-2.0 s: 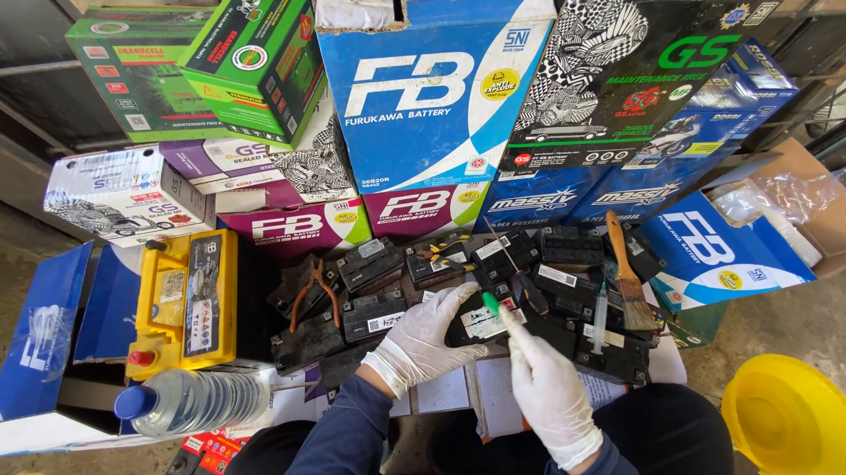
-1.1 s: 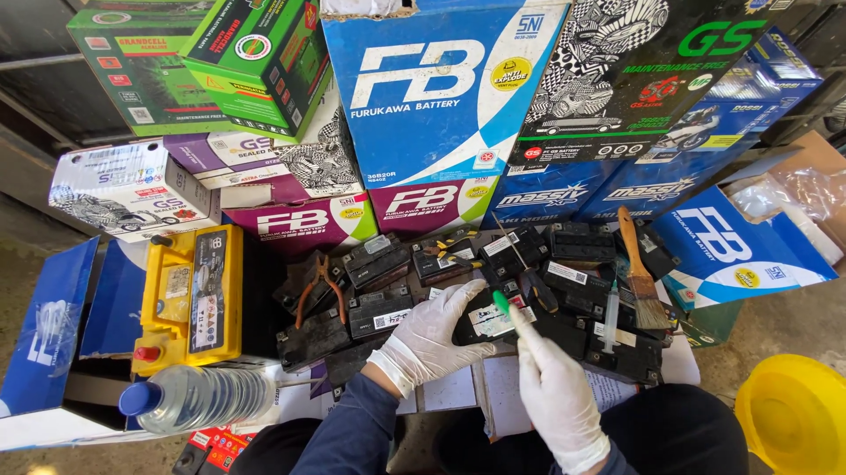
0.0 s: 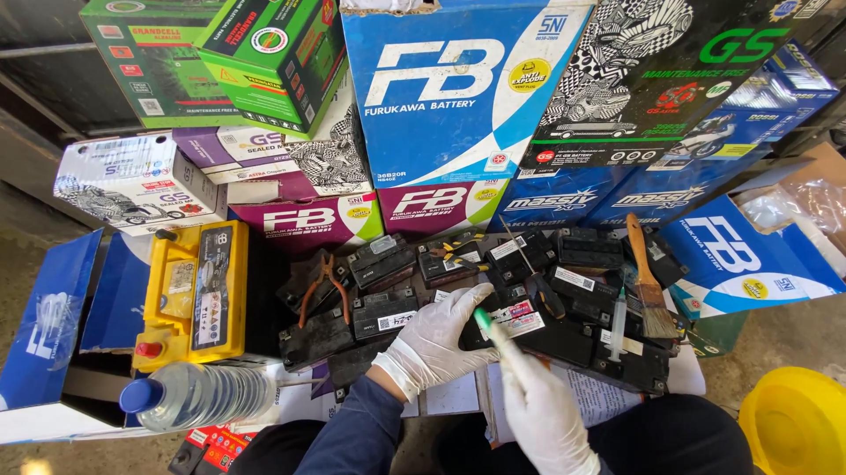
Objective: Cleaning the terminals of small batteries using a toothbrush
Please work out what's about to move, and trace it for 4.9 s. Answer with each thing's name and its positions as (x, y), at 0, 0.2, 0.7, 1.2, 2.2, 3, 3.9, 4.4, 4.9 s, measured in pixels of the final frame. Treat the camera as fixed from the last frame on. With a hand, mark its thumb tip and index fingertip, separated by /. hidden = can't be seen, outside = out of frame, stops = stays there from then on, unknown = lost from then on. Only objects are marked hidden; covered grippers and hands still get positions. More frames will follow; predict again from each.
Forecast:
green toothbrush: (486, 323) (504, 311) (512, 303) (515, 301) (491, 336) (548, 330) (517, 348) (488, 363) (540, 325)
right hand: (507, 369)/(497, 319) (525, 357)/(517, 310) (530, 351)/(521, 305) (534, 349)/(525, 301) (517, 381)/(506, 338) (564, 380)/(556, 333) (532, 382)/(529, 356) (512, 393)/(502, 369) (554, 364)/(551, 338)

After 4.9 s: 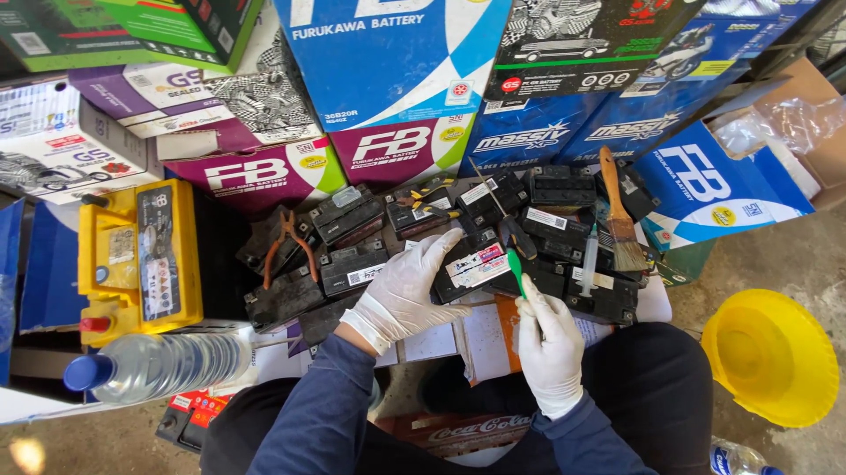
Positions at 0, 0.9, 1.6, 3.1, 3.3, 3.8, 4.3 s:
green toothbrush: (517, 269) (497, 261) (462, 276) (494, 259) (498, 256) (493, 254) (461, 276)
left hand: (468, 314)/(459, 230) (485, 291)/(465, 231) (478, 286)/(462, 225) (479, 296)/(480, 235) stops
right hand: (532, 307)/(529, 282) (509, 305)/(505, 263) (482, 317)/(470, 280) (511, 300)/(504, 254) (510, 302)/(505, 256) (512, 300)/(502, 252) (477, 316)/(466, 278)

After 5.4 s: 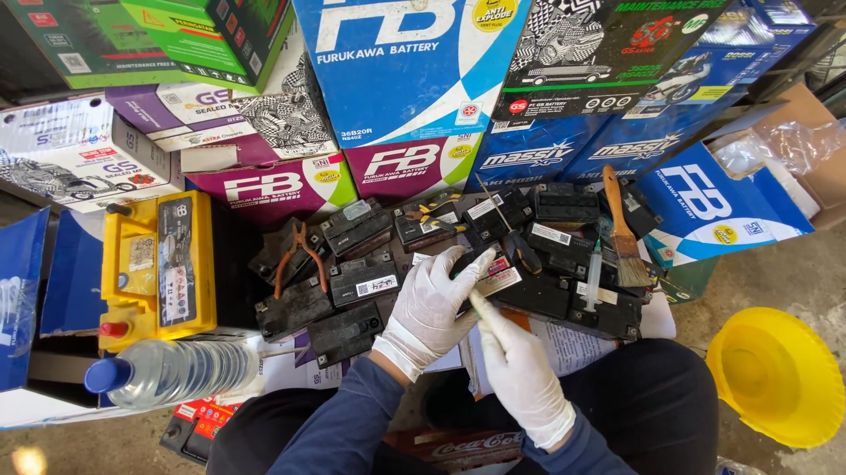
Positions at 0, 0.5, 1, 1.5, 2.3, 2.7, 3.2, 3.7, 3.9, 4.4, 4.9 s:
green toothbrush: (469, 292) (477, 282) (495, 269) (498, 268) (495, 270) (477, 282) (465, 297) (483, 279) (466, 296) (485, 279) (475, 290)
right hand: (483, 330)/(473, 291) (492, 325)/(483, 283) (511, 313)/(502, 271) (515, 311)/(506, 266) (512, 313)/(501, 272) (493, 325)/(482, 283) (475, 331)/(467, 295) (498, 320)/(491, 276) (476, 329)/(467, 294) (501, 320)/(491, 280) (493, 328)/(481, 287)

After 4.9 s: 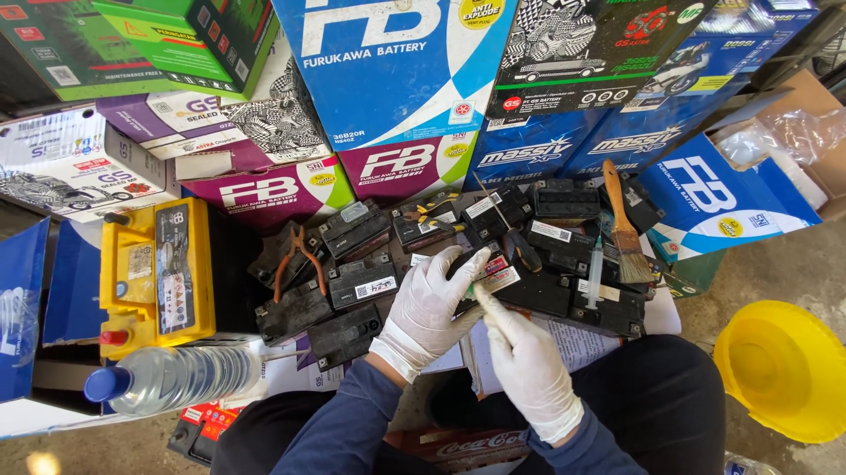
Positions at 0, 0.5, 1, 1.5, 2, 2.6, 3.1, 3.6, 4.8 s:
green toothbrush: (473, 290) (469, 292) (484, 276) (479, 279) (483, 277) (485, 276) (466, 297) (480, 280) (486, 273)
right hand: (492, 328)/(479, 287) (483, 331)/(473, 290) (502, 318)/(493, 273) (494, 318)/(485, 278) (500, 318)/(490, 276) (505, 315)/(493, 276) (476, 331)/(467, 295) (498, 323)/(488, 279) (506, 315)/(495, 274)

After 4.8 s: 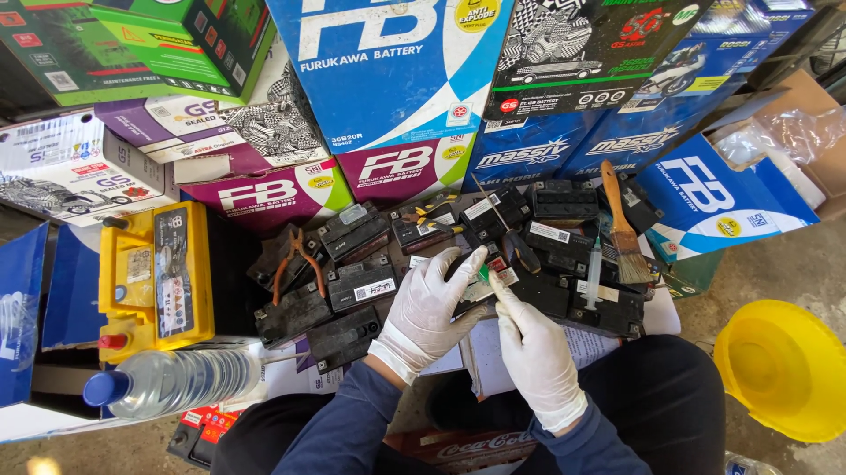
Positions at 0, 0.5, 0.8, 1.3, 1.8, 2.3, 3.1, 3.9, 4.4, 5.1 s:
green toothbrush: (485, 274) (477, 274) (483, 272) (479, 274) (479, 275) (471, 282) (480, 274) (473, 286) (463, 299) (472, 288)
left hand: (490, 306)/(483, 248) (489, 306)/(456, 237) (488, 306)/(456, 238) (489, 307)/(462, 238) (488, 305)/(468, 239) (486, 304)/(475, 241) (486, 304)/(473, 242) (486, 306)/(480, 245) (470, 306)/(479, 246) (485, 307)/(480, 248)
right hand: (505, 316)/(493, 275) (497, 318)/(487, 275) (504, 315)/(493, 273) (500, 318)/(488, 277) (500, 318)/(492, 275) (489, 318)/(478, 277) (500, 315)/(488, 275) (492, 325)/(480, 288) (477, 333)/(468, 297) (490, 324)/(479, 288)

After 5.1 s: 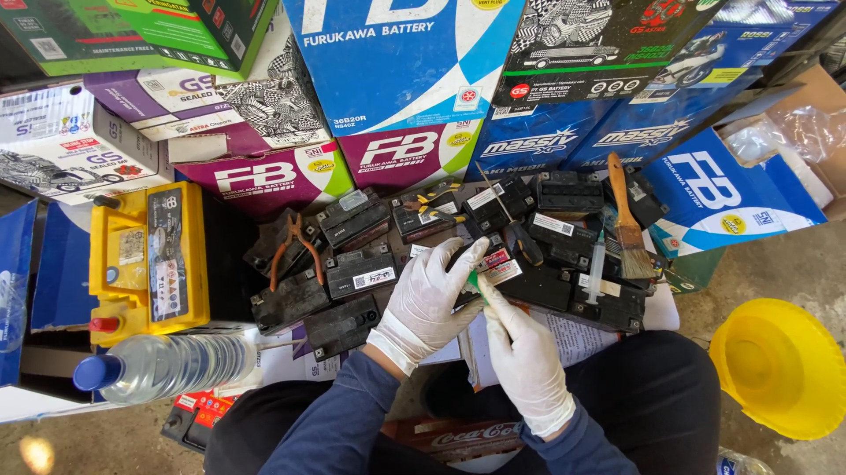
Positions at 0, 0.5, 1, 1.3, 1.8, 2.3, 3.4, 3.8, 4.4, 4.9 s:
green toothbrush: (475, 280) (482, 272) (486, 268) (465, 293) (467, 291) (466, 291) (468, 293) (468, 282) (495, 260) (489, 237)
left hand: (486, 300)/(484, 240) (492, 298)/(484, 238) (488, 299)/(481, 236) (479, 297)/(483, 238) (481, 299)/(483, 240) (476, 299)/(482, 243) (475, 294)/(491, 239) (479, 291)/(466, 220) stops
right hand: (491, 317)/(481, 280) (502, 313)/(492, 274) (502, 310)/(493, 271) (482, 327)/(471, 289) (479, 321)/(472, 285) (478, 320)/(472, 285) (481, 322)/(477, 289) (487, 322)/(479, 283) (513, 301)/(506, 256) (513, 269)/(505, 239)

